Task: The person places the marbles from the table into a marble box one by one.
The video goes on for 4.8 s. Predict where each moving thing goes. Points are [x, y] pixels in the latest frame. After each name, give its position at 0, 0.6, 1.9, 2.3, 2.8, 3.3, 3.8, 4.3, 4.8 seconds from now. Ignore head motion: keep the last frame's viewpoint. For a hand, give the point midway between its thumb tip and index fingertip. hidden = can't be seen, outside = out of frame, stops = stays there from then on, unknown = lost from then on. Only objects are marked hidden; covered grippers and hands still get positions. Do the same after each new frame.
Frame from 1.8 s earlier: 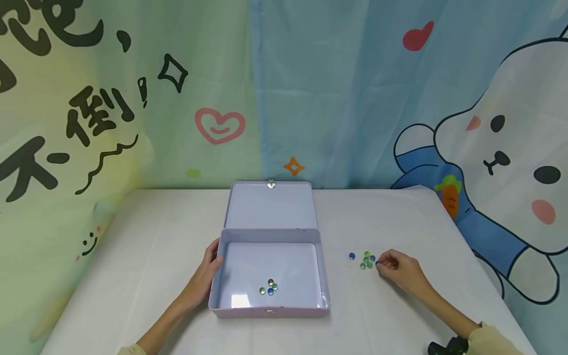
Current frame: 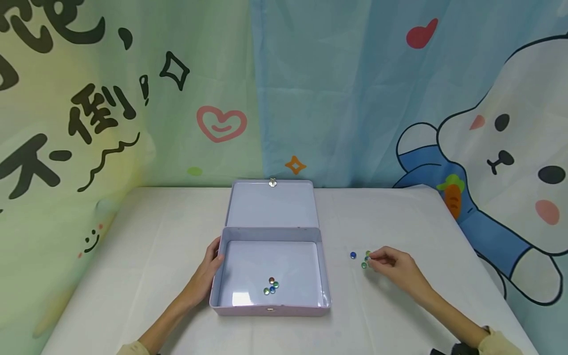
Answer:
light blue glass marble: [368, 259] [353, 257] [286, 240] [265, 240] [249, 257] [246, 263] [250, 266] [250, 266] [282, 289]
right hand: [373, 257] [359, 257] [295, 241] [275, 240] [258, 255] [256, 261] [260, 264] [260, 263] [269, 249]

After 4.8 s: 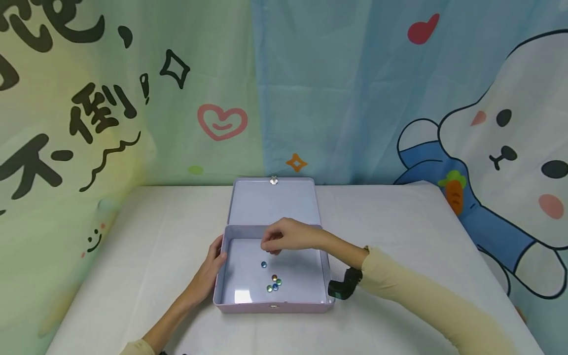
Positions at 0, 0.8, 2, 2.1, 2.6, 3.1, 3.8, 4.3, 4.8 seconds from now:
blue glass marble: hidden hidden [375, 252] [375, 252] [380, 249] [366, 247] [341, 249] [321, 248] [281, 243]
right hand: [272, 247] [375, 241] [381, 251] [381, 251] [385, 248] [373, 246] [349, 247] [329, 247] [291, 243]

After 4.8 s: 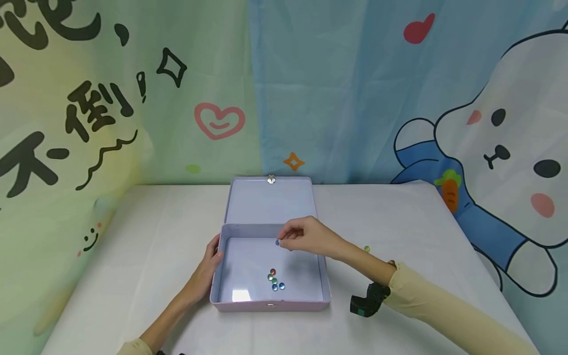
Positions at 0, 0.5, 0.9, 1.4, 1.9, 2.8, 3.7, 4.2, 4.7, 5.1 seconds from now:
blue glass marble: [278, 242] [255, 238] [247, 245] [239, 252] [237, 256] [282, 282] stops
right hand: [288, 241] [269, 240] [259, 246] [252, 251] [251, 255] [252, 254] [341, 255] [377, 254] [373, 258] [374, 257]

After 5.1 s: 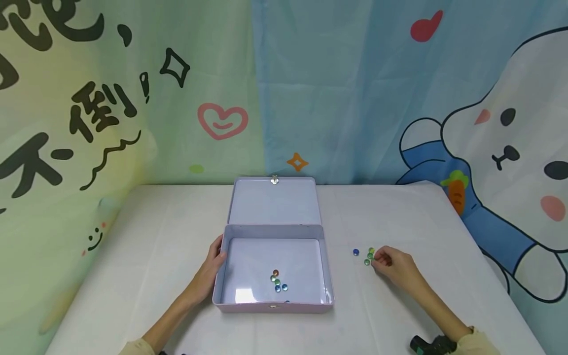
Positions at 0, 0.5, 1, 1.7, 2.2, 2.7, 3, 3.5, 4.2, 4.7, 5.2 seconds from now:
green glass marble: [373, 261] [373, 263] [373, 263] [369, 259] [356, 252] [335, 251] [315, 249] [287, 242] [260, 246] [252, 262] [252, 262]
right hand: [378, 260] [380, 262] [379, 262] [376, 259] [365, 252] [343, 250] [326, 248] [298, 238] [271, 242] [263, 256] [262, 257]

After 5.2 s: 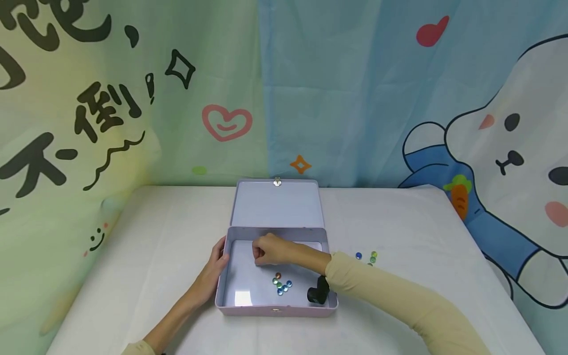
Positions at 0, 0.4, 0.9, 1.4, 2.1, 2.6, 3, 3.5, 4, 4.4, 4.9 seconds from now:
green glass marble: [257, 264] [258, 263] [283, 281] stops
dark blue glass marble: [359, 255] [359, 255] [359, 255] [359, 255] [359, 255] [358, 257] [356, 257] [356, 255] [354, 255] [352, 249] [341, 234]
right hand: [265, 259] [265, 258] [280, 246] [335, 229] [368, 250] [362, 255] [360, 256] [360, 255] [357, 255] [357, 249] [345, 235]

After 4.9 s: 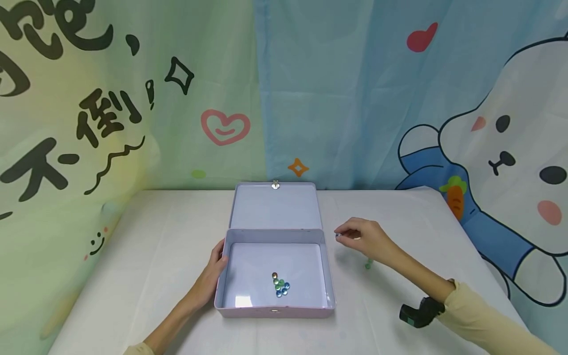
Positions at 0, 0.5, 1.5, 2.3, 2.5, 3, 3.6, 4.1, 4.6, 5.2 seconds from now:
dark blue glass marble: [337, 235] [294, 235] [242, 269] [241, 272] [272, 276] stops
right hand: [341, 236] [299, 237] [250, 266] [248, 268] [248, 262] [270, 245] [345, 236] [373, 264] [371, 266] [370, 267]

